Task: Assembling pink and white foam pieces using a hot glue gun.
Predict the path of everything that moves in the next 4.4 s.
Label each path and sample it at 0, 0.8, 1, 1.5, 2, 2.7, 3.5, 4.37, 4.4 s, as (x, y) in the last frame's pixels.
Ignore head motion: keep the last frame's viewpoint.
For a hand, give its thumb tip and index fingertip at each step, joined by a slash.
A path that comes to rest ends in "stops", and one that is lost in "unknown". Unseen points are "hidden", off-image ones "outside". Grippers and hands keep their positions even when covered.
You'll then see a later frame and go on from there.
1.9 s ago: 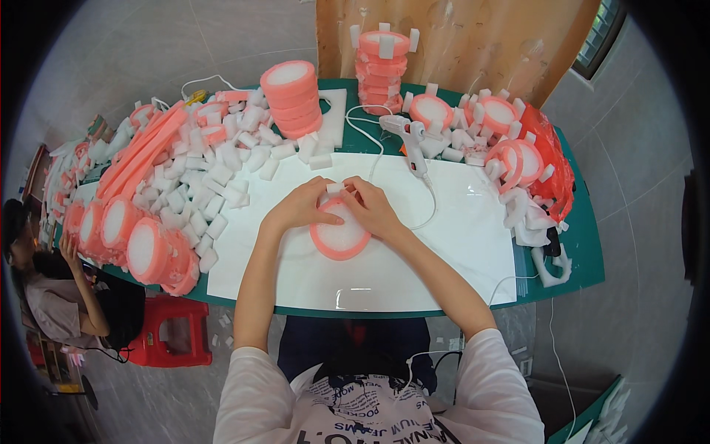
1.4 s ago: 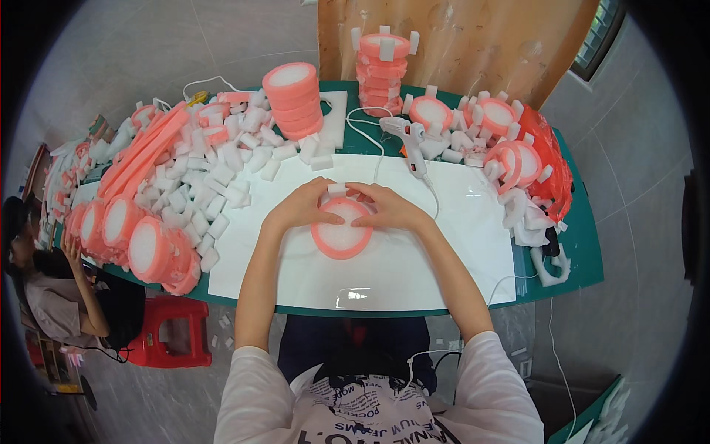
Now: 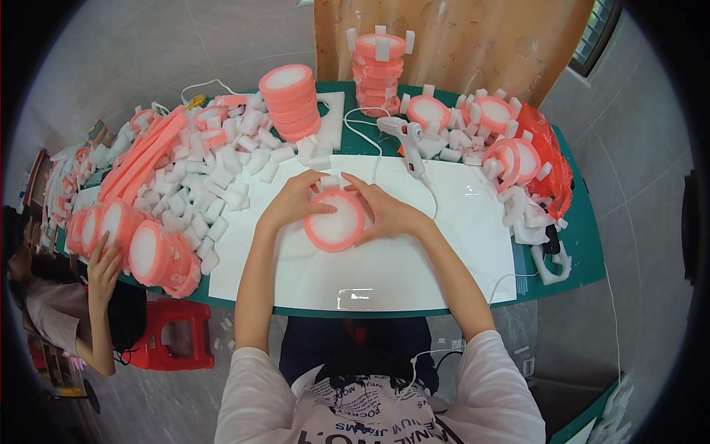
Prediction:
pink foam ring with white center: (334, 221) (336, 198) (339, 204) (340, 203) (340, 203) (341, 202) (333, 197) stops
small white foam block: (330, 182) (331, 162) (337, 168) (338, 168) (338, 167) (339, 166) (333, 164) stops
white hot glue gun: (407, 138) (407, 138) (407, 138) (423, 133) (430, 139) (424, 138) (413, 137) (410, 143) (410, 143)
left hand: (332, 214)/(329, 181) (335, 201)/(318, 155) (337, 208)/(326, 160) (337, 207)/(324, 161) unknown
right hand: (361, 247)/(345, 177) (369, 197)/(364, 159) (384, 176)/(384, 147) (414, 157)/(421, 148) (425, 156)/(431, 151) (415, 160)/(426, 160) (399, 161)/(421, 147) (415, 159)/(418, 152) (417, 157)/(420, 151)

